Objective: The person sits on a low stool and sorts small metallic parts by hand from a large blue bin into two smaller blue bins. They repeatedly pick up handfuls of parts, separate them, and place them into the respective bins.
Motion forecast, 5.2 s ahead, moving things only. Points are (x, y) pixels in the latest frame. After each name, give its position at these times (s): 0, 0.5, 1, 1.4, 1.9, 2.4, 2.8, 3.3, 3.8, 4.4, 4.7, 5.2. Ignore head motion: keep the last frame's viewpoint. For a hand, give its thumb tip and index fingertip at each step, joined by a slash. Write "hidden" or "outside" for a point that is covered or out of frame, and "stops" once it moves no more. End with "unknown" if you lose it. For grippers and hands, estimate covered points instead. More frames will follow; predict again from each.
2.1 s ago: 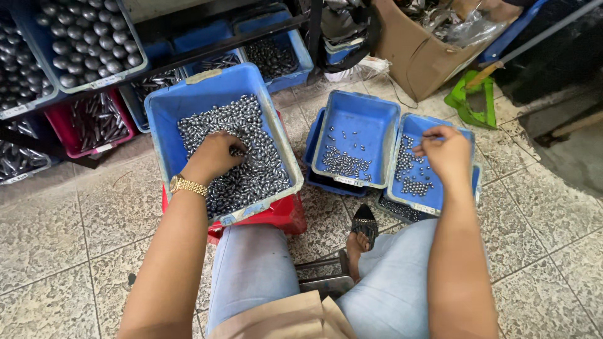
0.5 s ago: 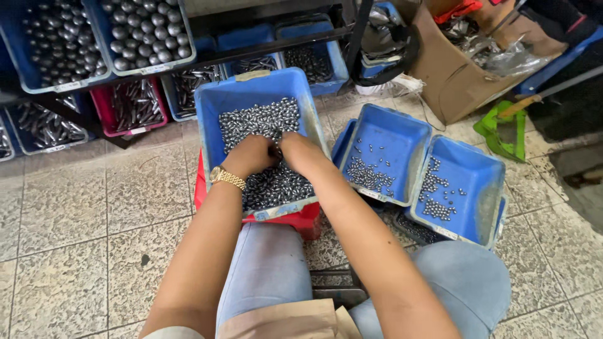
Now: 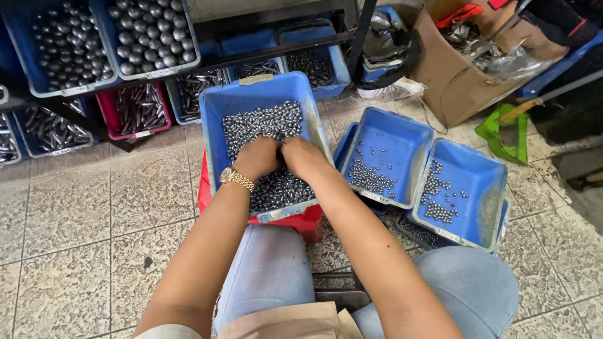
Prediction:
small metal part: hidden hidden hidden (346, 134) (415, 153) (488, 157) (512, 183) hidden hidden hidden hidden hidden
left hand: (279, 158)/(277, 156) (278, 157)/(277, 157) (285, 162)/(277, 160) (288, 163)/(281, 161) (290, 157)/(287, 148) (294, 154)/(292, 149) (291, 153)/(293, 149) (289, 154)/(291, 150) (280, 158)/(279, 155) (273, 151)/(274, 146) stops
right hand: (293, 152)/(289, 152) (294, 154)/(293, 156) (291, 155)/(286, 151) (339, 141)/(340, 133) (407, 155)/(410, 150) (481, 160)/(482, 153) (508, 188)/(509, 177) (476, 163)/(474, 155) (313, 160)/(297, 158) (290, 141)/(293, 142) (285, 139)/(290, 142) (287, 142)/(286, 145)

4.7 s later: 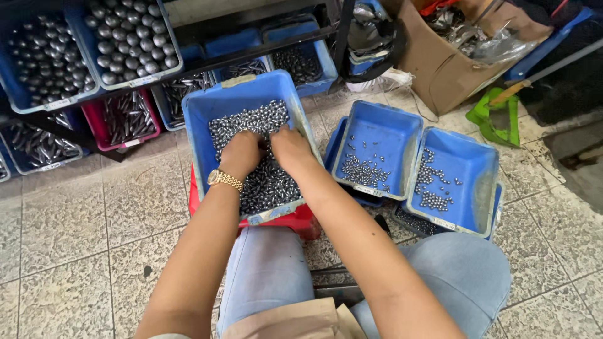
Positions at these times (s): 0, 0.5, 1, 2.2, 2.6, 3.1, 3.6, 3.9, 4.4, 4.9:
left hand: (260, 151)/(262, 146) (257, 151)/(260, 144) (258, 151)/(260, 145) (251, 145)/(255, 142) (251, 145)/(255, 141) (254, 134)/(258, 135) (261, 135)/(264, 127) stops
right hand: (273, 137)/(279, 139) (275, 140)/(275, 142) (279, 149)/(274, 152) (266, 163)/(263, 163) (267, 161)/(268, 168) (262, 155)/(260, 147) (266, 135)/(260, 132) stops

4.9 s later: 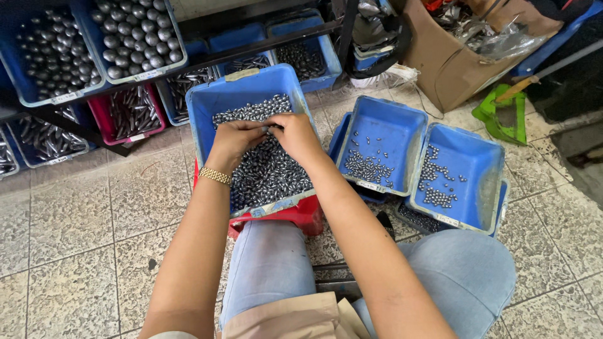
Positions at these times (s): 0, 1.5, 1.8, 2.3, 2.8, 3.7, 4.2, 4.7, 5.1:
handful of small metal parts: (267, 127) (304, 111) (376, 107) (410, 128) (396, 123) (397, 133) (394, 136) (398, 136) (393, 129)
left hand: (268, 130)/(264, 123) (309, 116)/(308, 103) (384, 115)/(387, 104) (410, 134)/(415, 125) (401, 126)/(403, 118) (398, 131)/(402, 124) (397, 132)/(397, 133) (404, 135)/(400, 138) (396, 128)/(398, 127)
right hand: (270, 129)/(263, 124) (427, 128)/(423, 122) (483, 150)/(485, 145) (423, 139)/(419, 130) (418, 134)/(419, 126) (417, 134)/(418, 131) (448, 132)/(442, 126) (499, 154)/(496, 149) (480, 142)/(483, 132)

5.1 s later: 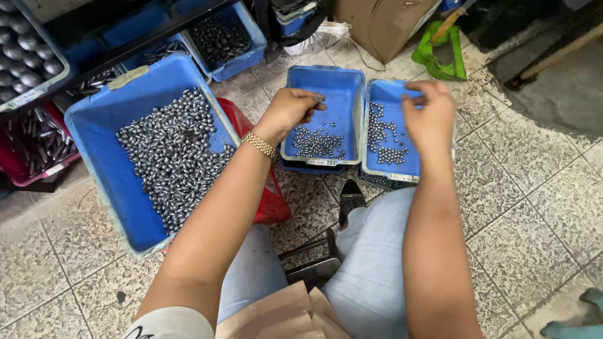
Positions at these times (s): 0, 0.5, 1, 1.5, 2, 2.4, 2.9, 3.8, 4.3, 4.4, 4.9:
left hand: (319, 100)/(323, 98) (327, 109)/(336, 103) (318, 95)/(317, 81) (329, 91)/(333, 73) (327, 98)/(330, 70) (327, 96)/(333, 75) (296, 101)/(309, 82) (201, 172)/(200, 165) (197, 173)/(199, 165) (198, 173)/(199, 164) (190, 156)/(193, 150)
right hand: (406, 97)/(407, 86) (332, 112)/(331, 108) (348, 100)/(342, 95) (332, 112)/(331, 97) (405, 107)/(405, 96) (435, 94)/(437, 82) (369, 100)/(367, 94) (212, 160)/(212, 163) (205, 167)/(208, 173) (206, 166)/(210, 172) (212, 184)/(213, 184)

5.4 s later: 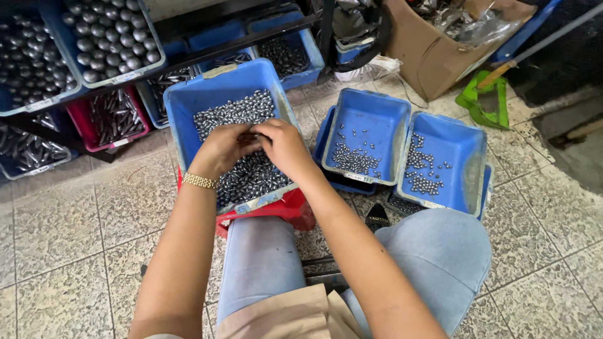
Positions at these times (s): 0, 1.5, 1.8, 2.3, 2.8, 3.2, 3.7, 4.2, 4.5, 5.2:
small metal part: hidden hidden hidden hidden hidden (257, 136) (393, 114) (472, 127) (443, 118) (428, 104)
left hand: (252, 123)/(259, 128) (252, 144)/(252, 135) (244, 144)/(247, 136) (244, 151)/(247, 145) (248, 150)/(250, 144) (252, 145)/(254, 138) (262, 153)/(262, 146) (259, 150)/(265, 145) stops
right hand: (260, 137)/(251, 129) (271, 151)/(257, 139) (273, 148)/(261, 150) (264, 146)/(262, 153) (267, 148)/(265, 158) (257, 143)/(256, 136) (398, 119)/(392, 107) (468, 130)/(469, 122) (444, 121)/(444, 110) (430, 106)/(428, 93)

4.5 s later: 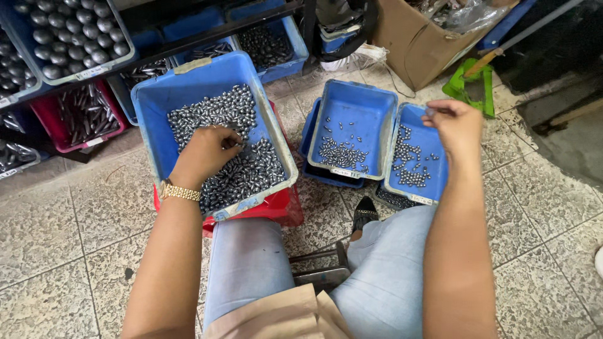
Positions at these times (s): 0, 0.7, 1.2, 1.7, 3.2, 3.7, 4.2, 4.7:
small metal part: (429, 112) (413, 98) hidden hidden hidden hidden hidden hidden
small metal part: hidden hidden hidden hidden (380, 106) (403, 99) (462, 123) (479, 115)
left hand: (238, 152)/(239, 144) (237, 149)/(240, 141) (231, 143)/(235, 133) (227, 142)/(231, 129) (239, 154)/(245, 148) (235, 153)/(239, 144) (239, 153)/(241, 147) (247, 163)/(252, 158)
right hand: (429, 114)/(429, 104) (415, 99)/(413, 86) (281, 140)/(268, 134) (251, 141)/(251, 143) (377, 112)/(377, 102) (402, 103)/(402, 95) (466, 132)/(454, 121) (476, 116)/(473, 108)

